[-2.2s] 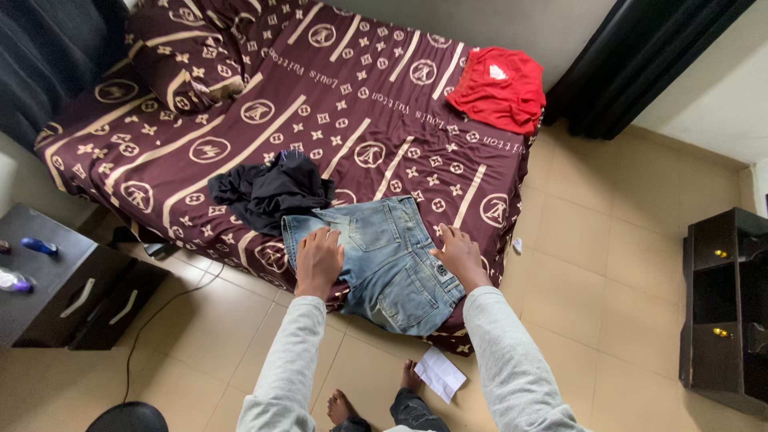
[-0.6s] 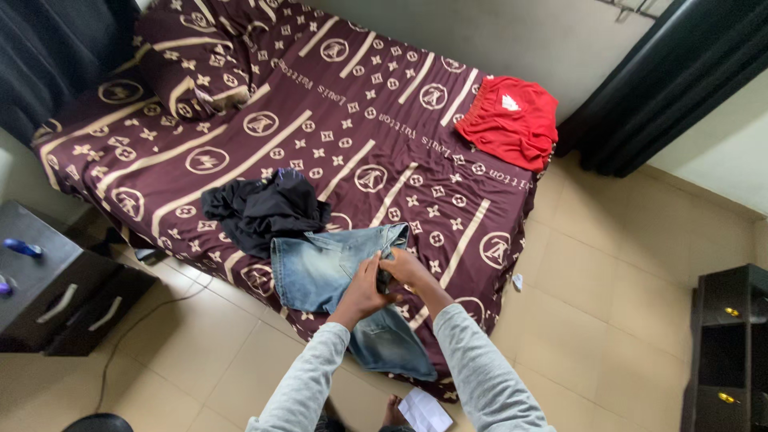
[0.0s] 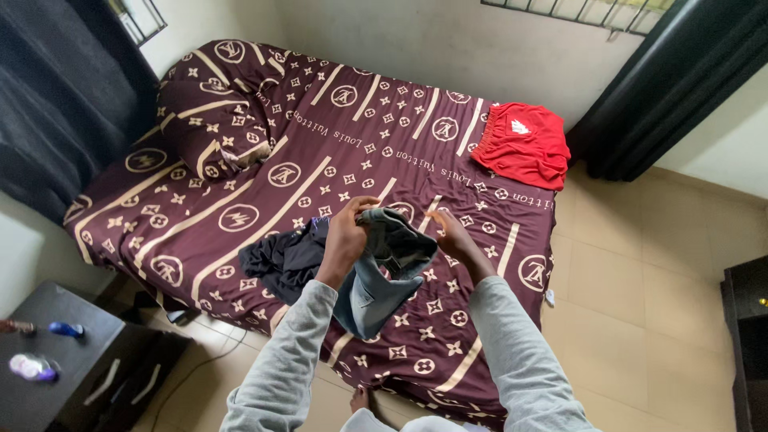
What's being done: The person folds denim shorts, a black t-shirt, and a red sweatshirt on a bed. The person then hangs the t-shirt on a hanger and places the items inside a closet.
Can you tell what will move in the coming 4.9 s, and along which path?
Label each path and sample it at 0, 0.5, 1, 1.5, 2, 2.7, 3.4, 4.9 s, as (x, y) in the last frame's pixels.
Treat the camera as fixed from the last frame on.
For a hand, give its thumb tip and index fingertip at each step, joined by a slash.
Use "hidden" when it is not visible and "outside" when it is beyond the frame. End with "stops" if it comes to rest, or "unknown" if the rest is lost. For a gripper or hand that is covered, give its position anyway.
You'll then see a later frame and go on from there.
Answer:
blue denim shorts: (382, 266) (377, 239) (445, 248) (446, 296) (425, 261) (422, 269) (424, 261) (383, 271)
left hand: (362, 228)/(376, 202) (358, 180)/(363, 162) (363, 227)/(368, 220) (378, 270)/(373, 265) (363, 236)/(359, 236) (367, 335)/(347, 322) (402, 297)/(390, 290) (350, 302)/(345, 291)
right hand: (436, 235)/(428, 213) (445, 251)/(445, 242) (540, 224)/(544, 218) (485, 235)/(495, 231) (466, 203)/(474, 199) (500, 296)/(520, 279) (480, 277)/(481, 266) (425, 283)/(421, 282)

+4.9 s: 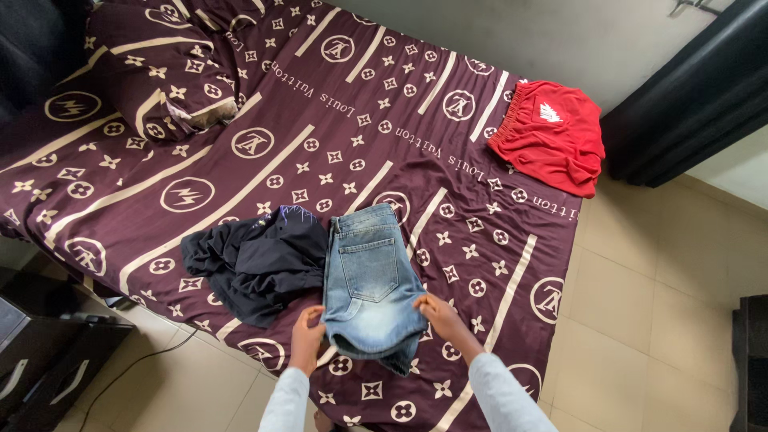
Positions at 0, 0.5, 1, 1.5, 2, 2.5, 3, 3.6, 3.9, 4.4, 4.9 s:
blue denim shorts: (370, 288) (370, 258) (371, 255) (371, 242) (373, 258) (421, 258) (476, 280) (463, 261) stops
black t-shirt with purple print: (257, 263) (257, 263) (257, 263) (257, 263) (257, 263) (257, 263) (257, 263) (257, 263) (279, 253) (278, 243) (262, 108)
left hand: (325, 325)/(320, 309) (329, 269)/(325, 255) (334, 253)/(332, 250) (340, 234)/(323, 213) (331, 283)/(317, 293) (380, 246)/(373, 247) (449, 303)/(445, 276) (333, 264)/(329, 242) (271, 261)/(262, 237) (233, 214)/(231, 214) (164, 64)/(164, 59)
right hand: (419, 308)/(415, 305) (394, 305)/(400, 253) (404, 306)/(393, 268) (405, 227)/(413, 203) (401, 255)/(418, 248) (450, 272)/(447, 267) (478, 325)/(482, 329) (393, 263)/(391, 251) (318, 240)/(320, 214) (318, 191)/(327, 196) (322, 51)/(330, 53)

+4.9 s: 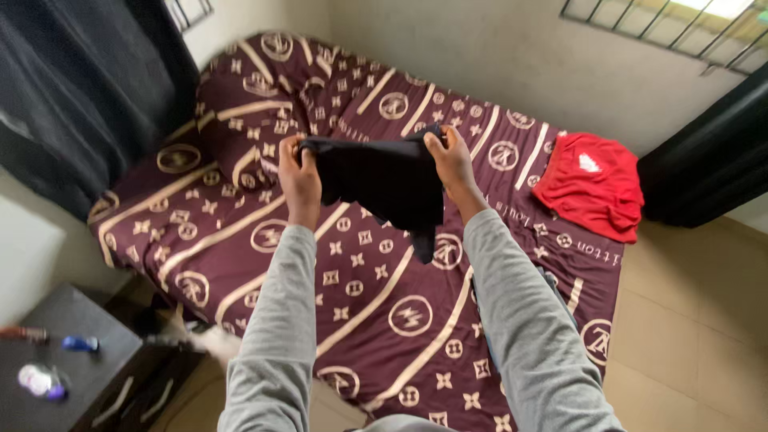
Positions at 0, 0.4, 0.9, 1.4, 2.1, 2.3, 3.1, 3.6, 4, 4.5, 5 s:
black t-shirt with purple print: (374, 180) (382, 237) (380, 263) (385, 259) (483, 208) (521, 214) (328, 245) (348, 248) (358, 257) (344, 258) (341, 267)
left hand: (307, 148)/(307, 144) (294, 209)/(300, 199) (292, 281)/(274, 274) (298, 265)/(280, 258) (382, 167)/(383, 169) (403, 204)/(406, 212) (243, 263)/(244, 264) (267, 288)/(246, 272) (270, 297)/(244, 270) (237, 282)/(230, 274) (233, 301)/(225, 288)
right hand: (428, 136)/(430, 134) (409, 227)/(412, 222) (436, 324)/(449, 319) (435, 293)/(437, 294) (671, 194)/(677, 198) (744, 161)/(758, 158) (324, 198)/(327, 183) (443, 324)/(463, 318) (439, 341)/(457, 332) (466, 316)/(475, 318) (439, 351)/(446, 344)

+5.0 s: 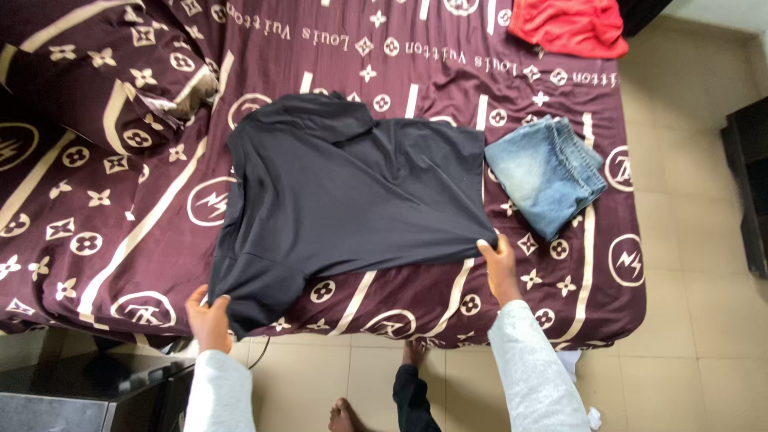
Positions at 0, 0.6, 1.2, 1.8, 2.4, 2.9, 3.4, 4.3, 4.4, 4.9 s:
black t-shirt with purple print: (348, 202) (347, 209) (348, 182) (356, 174) (358, 195) (367, 195) (377, 191) (366, 211) (366, 219) (362, 232)
left hand: (227, 294)/(206, 284) (237, 306)/(206, 287) (197, 236)/(204, 225) (242, 227)/(209, 224) (233, 256)/(219, 252) (301, 144)/(300, 138) (365, 133)/(371, 128) (268, 186)/(277, 173) (267, 209)/(276, 198) (283, 284)/(280, 271)
right hand: (481, 242)/(482, 233) (467, 280)/(474, 270) (488, 224)/(486, 225) (466, 217)/(483, 200) (473, 247)/(483, 240) (460, 172)/(467, 147) (467, 170)/(465, 152) (484, 205)/(480, 197) (487, 233)/(483, 225) (476, 275)/(472, 263)

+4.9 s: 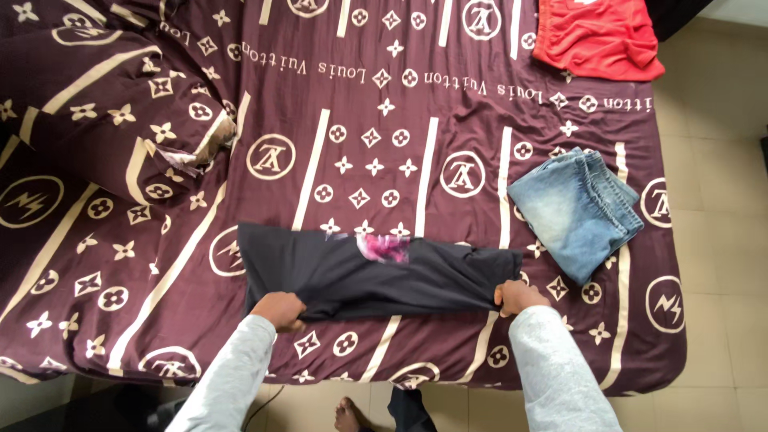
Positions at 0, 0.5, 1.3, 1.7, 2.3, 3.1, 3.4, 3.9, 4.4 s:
black t-shirt with purple print: (382, 274) (374, 280) (324, 269) (274, 272) (300, 272) (312, 268) (304, 268) (267, 264) (280, 270)
left hand: (302, 331)/(298, 316) (309, 267)/(307, 234) (306, 277)/(292, 258) (224, 287)/(220, 263) (279, 289)/(270, 261) (301, 282)/(285, 256) (297, 266)/(299, 254) (240, 282)/(222, 267) (247, 273)/(264, 277)
right hand: (504, 316)/(499, 302) (499, 274)/(522, 261) (351, 245)/(358, 230) (268, 268)/(270, 242) (358, 244)/(355, 231) (369, 267)/(377, 262) (341, 270)/(342, 265) (274, 293)/(268, 258) (298, 268)/(309, 253)

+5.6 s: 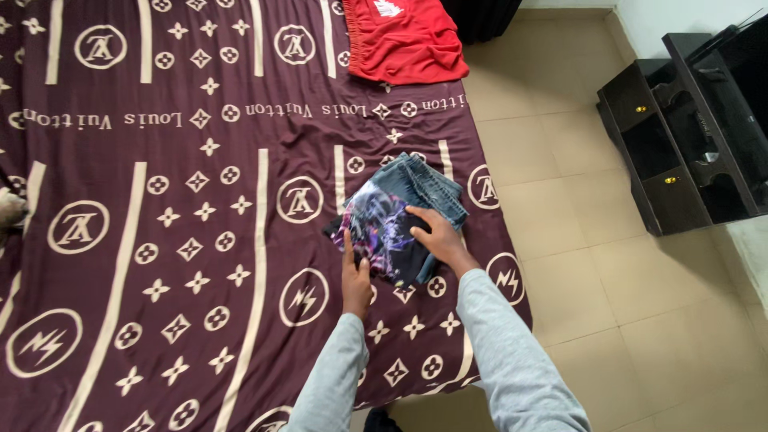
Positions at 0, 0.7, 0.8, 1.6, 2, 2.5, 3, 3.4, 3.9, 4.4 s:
black t-shirt with purple print: (382, 235) (415, 212) (411, 213) (410, 206) stops
left hand: (366, 260)/(346, 229) (392, 232)/(395, 212) (387, 233)/(387, 217) (456, 152)/(445, 119) (579, 130)/(560, 119) (579, 63)/(558, 55) (518, 1)/outside outside (427, 2)/(414, 3) (390, 38)/(377, 40)
right hand: (413, 232)/(409, 209) (431, 232)/(428, 205) (432, 242)/(428, 213) (559, 167)/(575, 121) (711, 132)/(722, 81) (709, 47)/outside outside outside outside outside

